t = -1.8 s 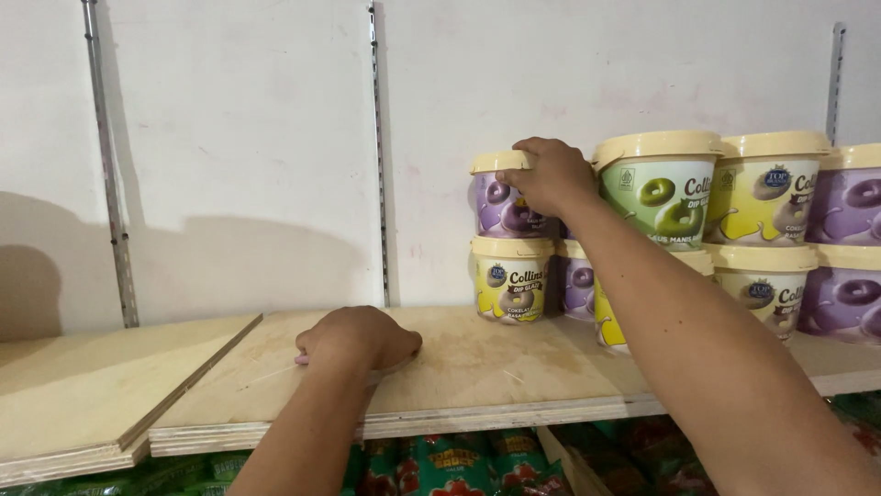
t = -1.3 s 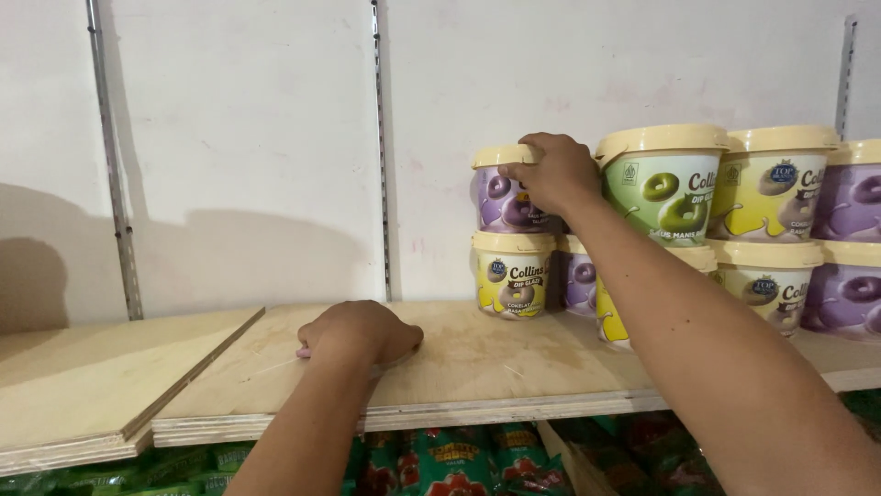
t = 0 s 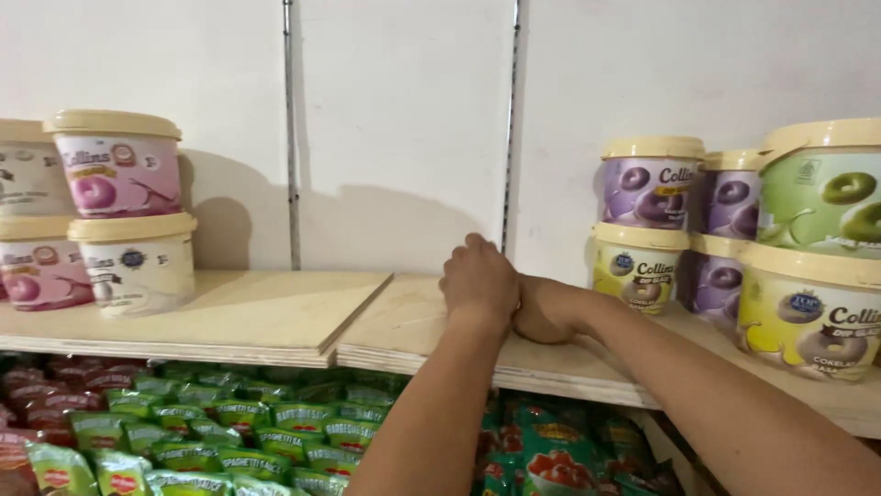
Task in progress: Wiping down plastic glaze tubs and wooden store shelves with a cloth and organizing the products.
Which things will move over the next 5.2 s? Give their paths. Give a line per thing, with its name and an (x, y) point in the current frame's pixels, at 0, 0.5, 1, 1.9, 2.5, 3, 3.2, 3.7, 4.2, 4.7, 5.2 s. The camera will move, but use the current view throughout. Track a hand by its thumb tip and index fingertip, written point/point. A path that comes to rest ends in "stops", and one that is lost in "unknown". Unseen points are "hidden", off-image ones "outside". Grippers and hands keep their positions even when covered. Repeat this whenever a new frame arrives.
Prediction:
mauve cleaning cloth: hidden (458, 306) (367, 293) (370, 283) (445, 277) (475, 296) (478, 293) (476, 290) (488, 282) (623, 167) (512, 169)
pink glaze tub: (120, 165) (120, 165) (120, 165) (129, 160) (332, 157) (391, 156) (396, 154) (405, 155) (439, 134) (557, 247) (522, 270)
white milk glaze tub: (138, 266) (138, 266) (142, 267) (173, 269) (368, 268) (410, 264) (411, 259) stops
left hand: (504, 270)/(482, 269) (418, 286)/(399, 278) (172, 227)/(32, 160) (203, 240)/(65, 182) (398, 237)/(290, 184) (453, 242)/(349, 178) (449, 237)/(351, 183) (457, 190)/(352, 136) (485, 168)/(383, 102) (559, 304)/(487, 196) (553, 308)/(472, 216)
right hand: (518, 299)/(495, 264) (469, 317)/(465, 307) (366, 313)/(377, 301) (373, 305)/(385, 299) (455, 292)/(459, 281) (474, 313)/(489, 306) (475, 308)/(493, 307) (476, 299)/(491, 303) (491, 295)/(503, 290) (634, 161)/(619, 176) (516, 194)/(508, 158)

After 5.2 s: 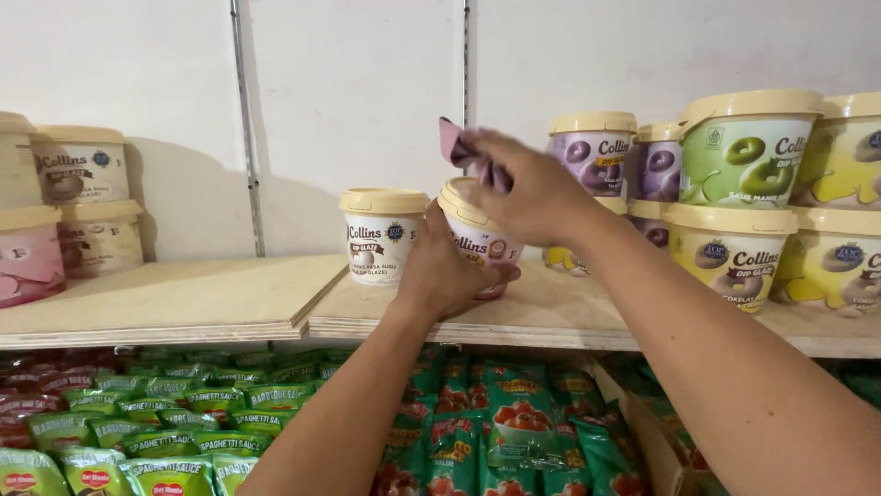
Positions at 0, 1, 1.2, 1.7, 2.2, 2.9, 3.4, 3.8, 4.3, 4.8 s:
mauve cleaning cloth: (471, 152) (475, 183) (440, 203) (423, 233) (468, 262) (447, 249) (465, 261) (470, 268) (494, 279) (491, 279)
pink glaze tub: (482, 237) (452, 258) (452, 263) (464, 269) (464, 269) (533, 250) (574, 258) (606, 256) (654, 256) (637, 256)
left hand: (515, 276)/(438, 198) (497, 267)/(424, 221) (460, 212)/(442, 215) (442, 234)/(438, 257) (499, 286)/(485, 277) (457, 267)/(451, 263) (474, 264)/(458, 276) (478, 281)/(472, 277) (468, 272)/(453, 270) (466, 265)/(446, 270)
right hand: (475, 174)/(467, 142) (488, 183)/(474, 179) (451, 213)/(439, 199) (494, 187)/(496, 155) (559, 206)/(549, 191) (534, 226)/(542, 198) (553, 237)/(558, 202) (578, 228)/(582, 199) (632, 241)/(619, 200) (642, 245)/(625, 206)

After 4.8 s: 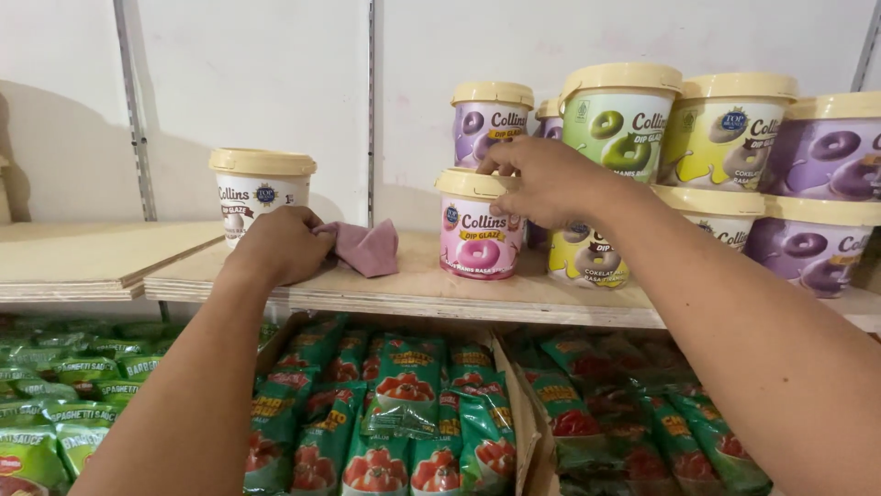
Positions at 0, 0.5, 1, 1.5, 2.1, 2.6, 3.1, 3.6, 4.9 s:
mauve cleaning cloth: (363, 248) (363, 250) (365, 247) (367, 251) (364, 250) (317, 259) (356, 189) (258, 140) (329, 185)
white milk glaze tub: (262, 198) (262, 198) (262, 198) (262, 198) (262, 198) (257, 203) (271, 190) (254, 183) (287, 211)
left hand: (332, 231)/(318, 236) (328, 232)/(318, 235) (330, 233)/(321, 238) (334, 239)/(323, 245) (328, 240)/(331, 231) (297, 207)/(282, 184) (263, 194)/(208, 143) (236, 199)/(196, 126) (271, 222)/(232, 189)
right hand: (496, 215)/(486, 176) (502, 174)/(496, 135) (525, 205)/(506, 177) (505, 207)/(511, 174) (393, 231)/(385, 178) (326, 270)/(320, 261) (352, 195)/(343, 172) (262, 137)/(275, 150) (292, 217)/(314, 204)

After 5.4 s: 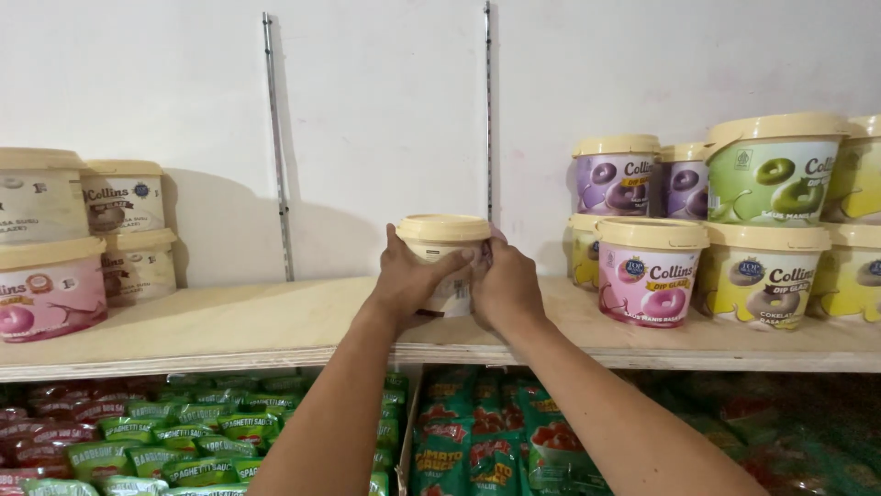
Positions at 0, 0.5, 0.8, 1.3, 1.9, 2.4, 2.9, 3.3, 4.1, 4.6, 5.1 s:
mauve cleaning cloth: (486, 252) (490, 248) (502, 230) (478, 242) (445, 261) (397, 252) (392, 256) (410, 276) (432, 299) stops
white milk glaze tub: (443, 265) (447, 257) (447, 259) (452, 263) (445, 261) (421, 255) (419, 259) (435, 258) (459, 259) (477, 239) (608, 151)
left hand: (466, 264)/(405, 233) (455, 264)/(382, 218) (457, 279)/(385, 230) (459, 293)/(435, 245) (451, 249)/(394, 215) (393, 248)/(387, 250) (391, 262)/(373, 269) (391, 273)/(380, 272) (397, 284)/(389, 286) (396, 282)/(390, 286) (433, 286)/(393, 300)
right hand: (479, 255)/(484, 236) (480, 249)/(488, 235) (485, 262)/(492, 237) (482, 275)/(494, 244) (457, 262)/(468, 201) (454, 251)/(458, 237) (424, 247)/(432, 217) (504, 214)/(496, 212) (438, 231)/(492, 187) (453, 223)/(509, 187) (597, 123)/(645, 83)

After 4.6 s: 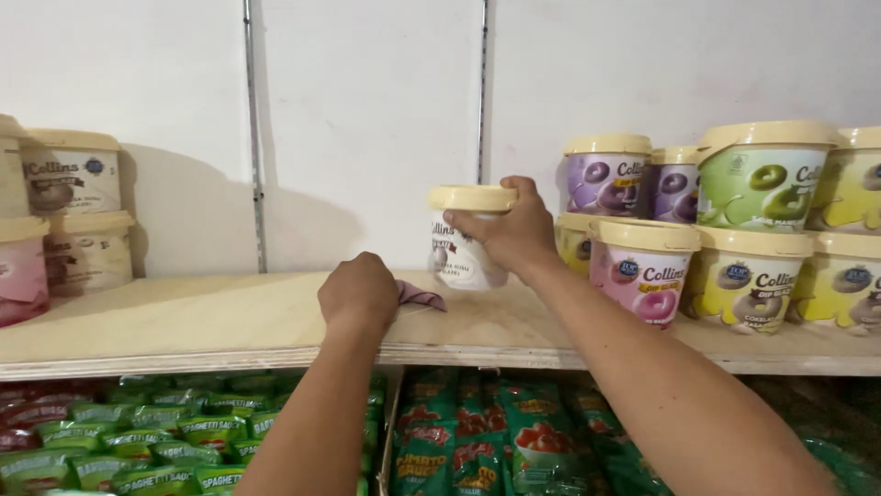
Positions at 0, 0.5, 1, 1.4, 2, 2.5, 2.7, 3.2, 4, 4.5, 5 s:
mauve cleaning cloth: (417, 295) (418, 292) (416, 291) (417, 295) (412, 294) (411, 293) (413, 291) (413, 292) (403, 275) (377, 283) (394, 283)
white milk glaze tub: (471, 237) (608, 153) (636, 164) (660, 168) (659, 170) (666, 166) (667, 167) (659, 167) (653, 171) stops
left hand: (384, 278)/(377, 282) (424, 283)/(381, 297) (418, 286)/(381, 292) (424, 283)/(383, 280) (418, 282)/(377, 284) (416, 280)/(375, 281) (417, 278)/(377, 281) (417, 278)/(377, 281) (401, 267)/(399, 267) (222, 273)/(216, 265) (187, 298)/(174, 298)
right hand: (449, 219)/(506, 185) (602, 124)/(649, 88) (635, 143)/(697, 102) (671, 149)/(669, 101) (706, 137)/(695, 114) (726, 141)/(712, 109) (731, 144)/(714, 117) (736, 153)/(717, 110) (489, 280)/(454, 219) (379, 295)/(391, 283) (394, 276)/(407, 270)

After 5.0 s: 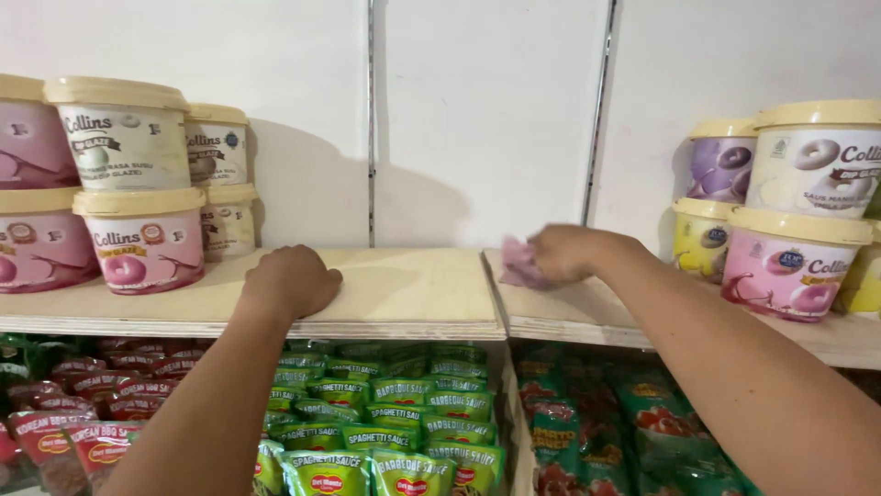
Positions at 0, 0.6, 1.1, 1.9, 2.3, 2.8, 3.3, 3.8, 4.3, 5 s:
mauve cleaning cloth: (522, 262) (497, 239) (372, 228) (266, 247) (188, 294) (344, 257) (398, 259) (414, 254) (520, 250) (358, 315)
left hand: (329, 273)/(311, 274) (343, 274)/(325, 280) (333, 274)/(333, 268) (242, 238)/(244, 254) (177, 215)/(207, 223) (208, 228)/(228, 239) (221, 236)/(230, 247) (229, 245)/(236, 253) (230, 248)/(222, 251) (326, 286)/(314, 290)
right hand: (526, 254)/(532, 248) (467, 209)/(477, 201) (366, 221)/(365, 228) (268, 277)/(255, 265) (152, 329)/(176, 332) (380, 280)/(395, 278) (389, 263)/(412, 264) (428, 275)/(436, 274) (514, 263)/(509, 255) (379, 304)/(366, 289)

